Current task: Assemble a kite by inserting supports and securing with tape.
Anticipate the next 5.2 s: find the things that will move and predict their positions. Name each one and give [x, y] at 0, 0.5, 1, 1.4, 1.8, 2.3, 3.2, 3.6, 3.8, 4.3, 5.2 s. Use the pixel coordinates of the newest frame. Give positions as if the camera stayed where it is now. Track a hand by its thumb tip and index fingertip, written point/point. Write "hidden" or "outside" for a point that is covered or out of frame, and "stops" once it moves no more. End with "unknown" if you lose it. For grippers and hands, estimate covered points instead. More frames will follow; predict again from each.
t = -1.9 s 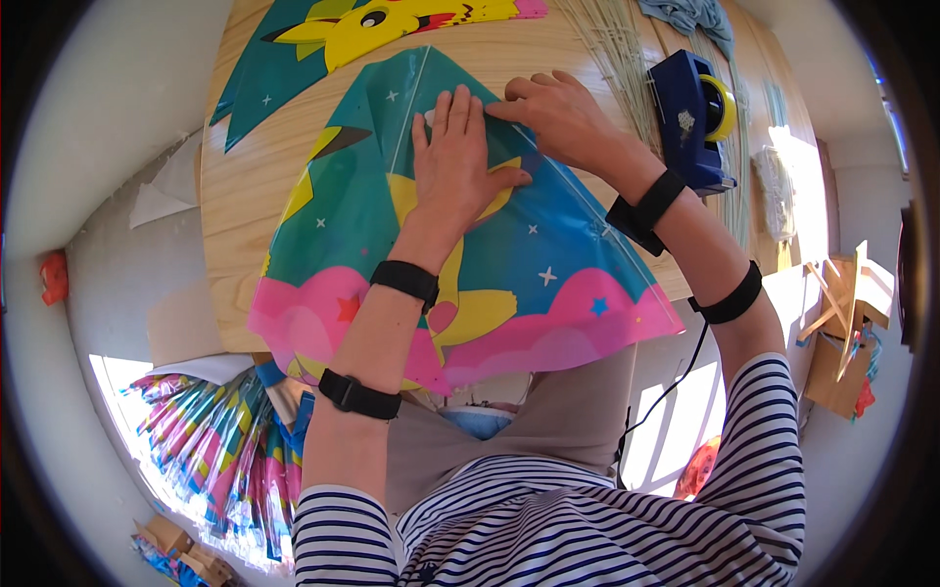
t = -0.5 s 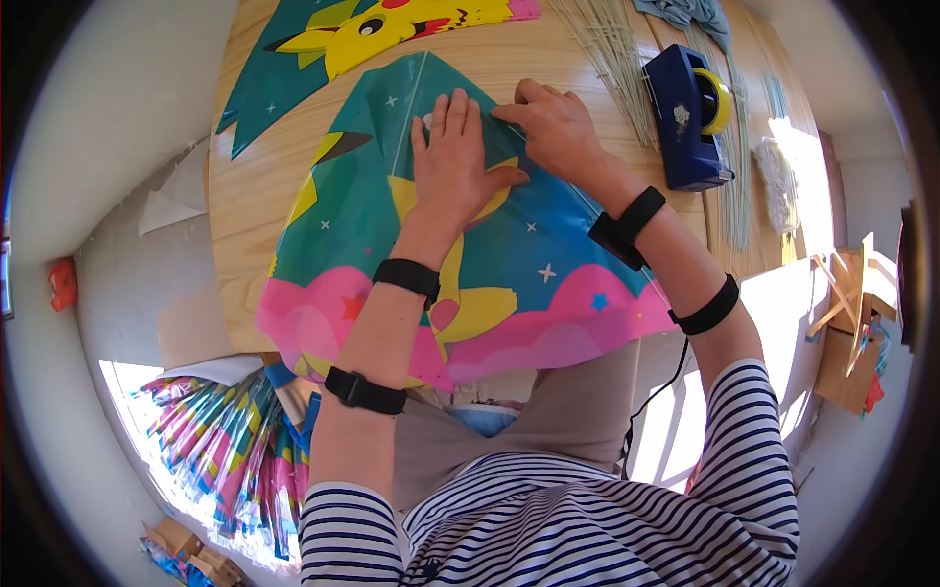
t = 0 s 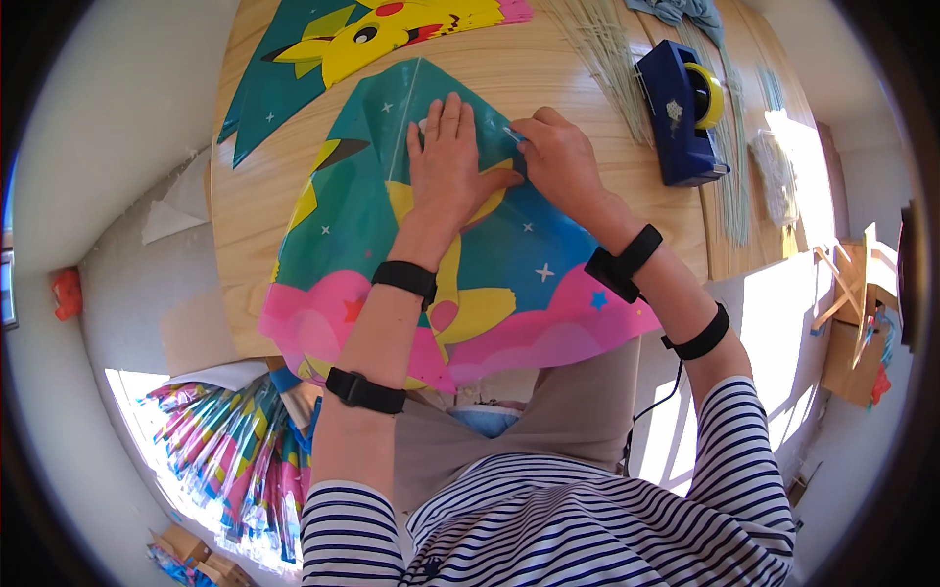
thin kite support stick: [517, 136] [550, 179] [562, 193] [569, 198] [535, 158] [596, 225] stops
left hand: [510, 175]/[465, 104] [511, 179]/[467, 107] [511, 177]/[465, 104] [511, 176]/[465, 105] [509, 174]/[464, 104] [495, 130]/[483, 94] [486, 122]/[486, 107] [480, 117]/[479, 109] [478, 117]/[480, 112] [476, 114]/[475, 104] [512, 188]/[506, 123]
right hand: [524, 145]/[511, 130] [499, 111]/[490, 109] [517, 122]/[512, 121] [526, 125]/[519, 118] [540, 164]/[542, 156] stops

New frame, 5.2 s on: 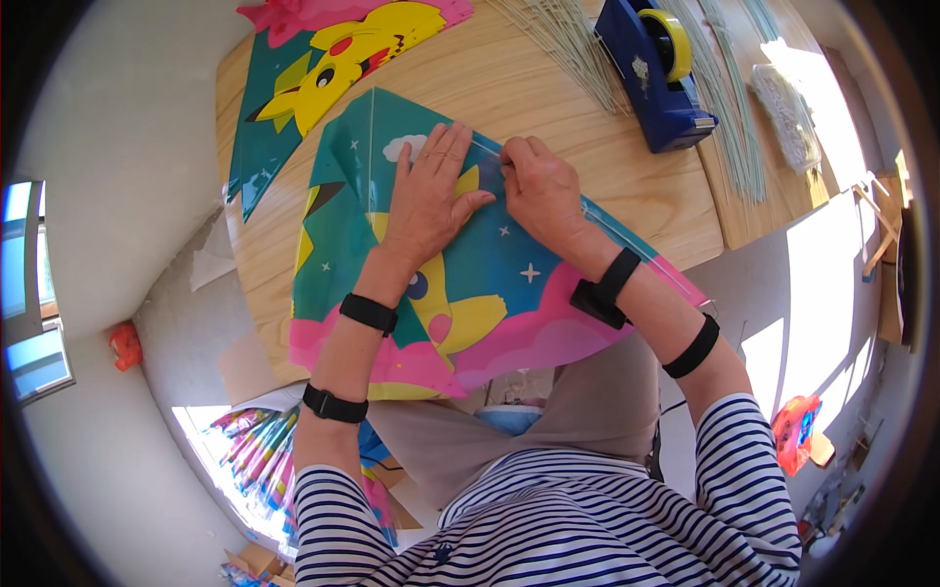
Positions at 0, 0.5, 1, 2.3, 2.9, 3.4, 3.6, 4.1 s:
teal and pink Pikachu kite sheet: [470, 264] [468, 265] [449, 262] [451, 190] [346, 204] [396, 209] [402, 197] [394, 182]
thin kite support stick: [587, 216] [588, 213] [580, 198] hidden hidden hidden hidden hidden
left hand: [487, 193]/[465, 130] [483, 201]/[455, 129] [400, 339]/[353, 291] [348, 337]/[349, 316] [572, 255]/[583, 242] [396, 329]/[381, 298] [412, 306]/[381, 265] [407, 307]/[365, 263]
right hand: [509, 167]/[510, 159] [507, 167]/[509, 159] [642, 242]/[650, 212] [840, 98]/[838, 108] [386, 201]/[352, 187] [497, 213]/[466, 176] [553, 228]/[544, 191] [553, 191]/[554, 160]

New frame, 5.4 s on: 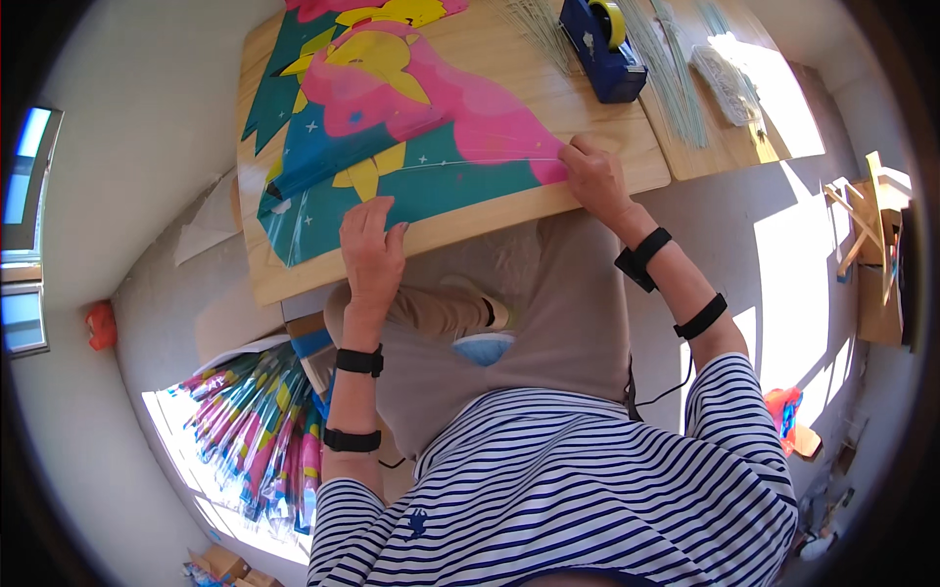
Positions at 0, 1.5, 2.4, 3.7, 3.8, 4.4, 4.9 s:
thin kite support stick: [458, 163] [484, 188] stops
left hand: [401, 227]/[392, 202] [449, 195]/[448, 193] [452, 194]/[451, 193] [452, 192]/[451, 190] stops
right hand: [571, 157]/[567, 156] [583, 218]/[584, 193] [557, 223]/[559, 176] stops

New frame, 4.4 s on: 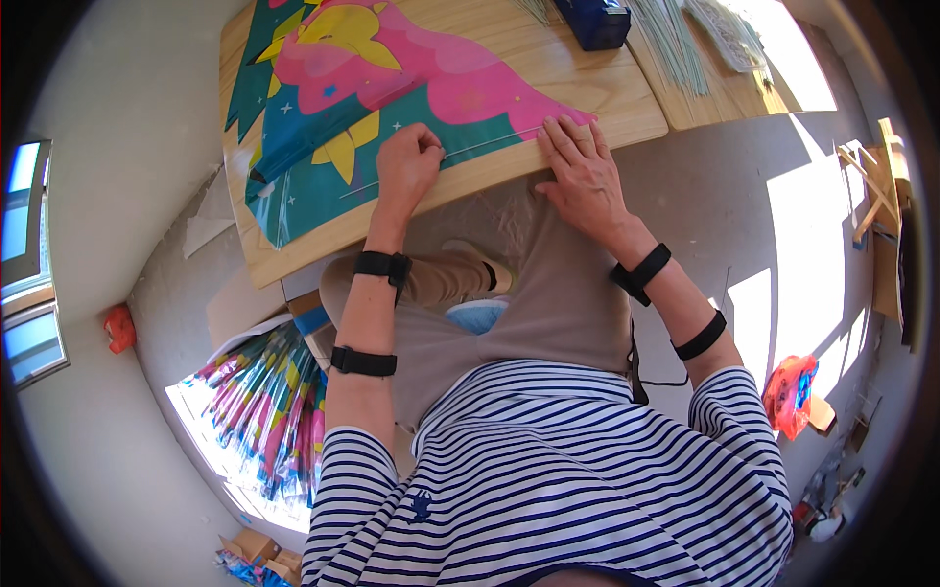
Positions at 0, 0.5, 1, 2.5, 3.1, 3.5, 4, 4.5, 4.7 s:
thin kite support stick: hidden hidden hidden hidden hidden outside [402, 68] [401, 110] [614, 9]
left hand: [439, 151]/[432, 147] [439, 151]/[432, 148] [431, 163]/[428, 161] [430, 174]/[428, 172] [451, 233]/[450, 230] [441, 235]/[440, 231] [432, 159]/[437, 136] [373, 179]/[379, 154] [393, 190]/[397, 178]
right hand: [547, 186]/[544, 132] [548, 185]/[545, 132] [547, 187]/[545, 132] [597, 146]/[598, 116] [547, 54]/[559, 53] [552, 47]/[554, 49] [575, 204]/[583, 213] [604, 258]/[610, 265] [666, 146]/[667, 156]

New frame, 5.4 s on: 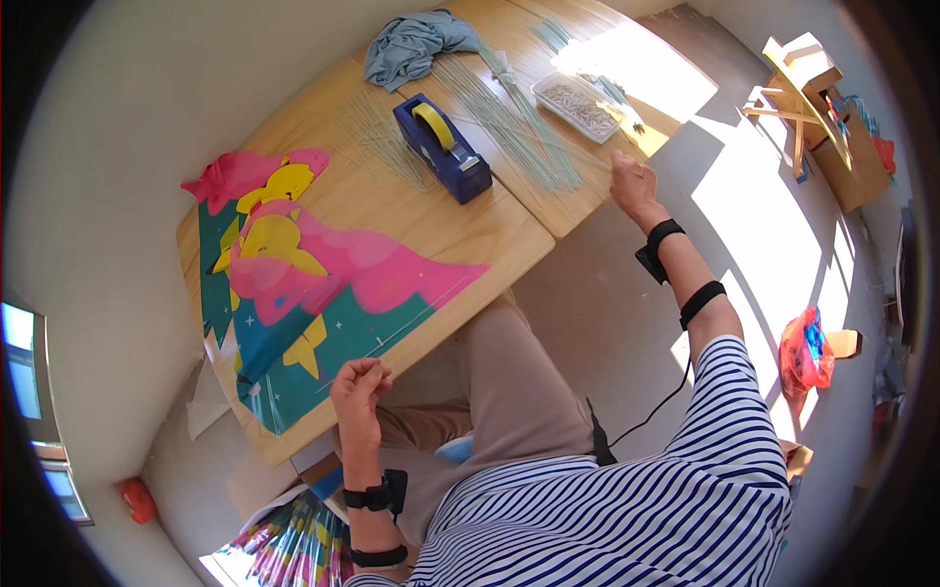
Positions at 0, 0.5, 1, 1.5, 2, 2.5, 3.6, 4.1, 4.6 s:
thin kite support stick: hidden hidden hidden [389, 148] [321, 226] [299, 352] [314, 382] [336, 385] [341, 383]
left hand: [374, 367]/[374, 364] [387, 367]/[386, 362] [399, 365]/[398, 360] [393, 384]/[393, 376] [357, 358]/[360, 346] [362, 373]/[364, 365] [367, 386]/[367, 382] [334, 381]/[333, 382] [339, 378]/[339, 376]
right hand: [618, 173]/[617, 166] [609, 175]/[609, 171] [560, 144]/[568, 143] [410, 211]/[414, 206] [430, 287]/[436, 286] [466, 386]/[464, 387] [466, 398]/[459, 400] [483, 402]/[479, 403] [486, 400]/[480, 399]

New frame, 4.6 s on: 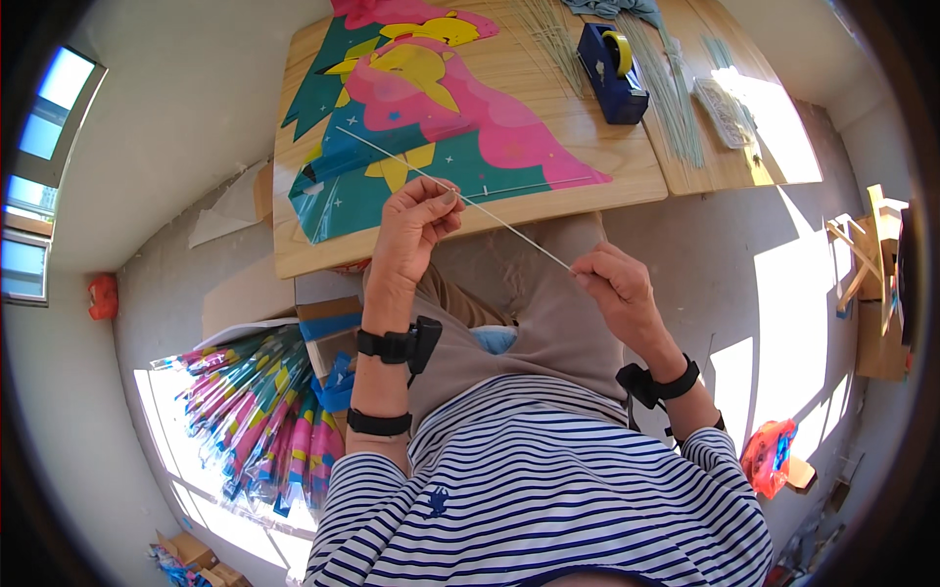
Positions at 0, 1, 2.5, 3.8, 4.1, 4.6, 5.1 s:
thin kite support stick: [454, 195] [454, 222] [647, 221] [633, 182] [626, 146] [629, 201] [654, 219]
strip of clear tape: hidden [635, 100] [674, 237] [679, 246] [676, 239] [682, 266] [678, 266]
left hand: [450, 193]/[449, 191] [442, 216]/[442, 215] [644, 196]/[646, 199] [630, 154]/[632, 154] [620, 121]/[622, 121] [628, 178]/[630, 178] [649, 204]/[651, 203]
right hand: [584, 277]/[580, 273] [636, 86]/[635, 87] [686, 325]/[683, 331] [693, 326]/[690, 330] [692, 332]/[689, 336] stops

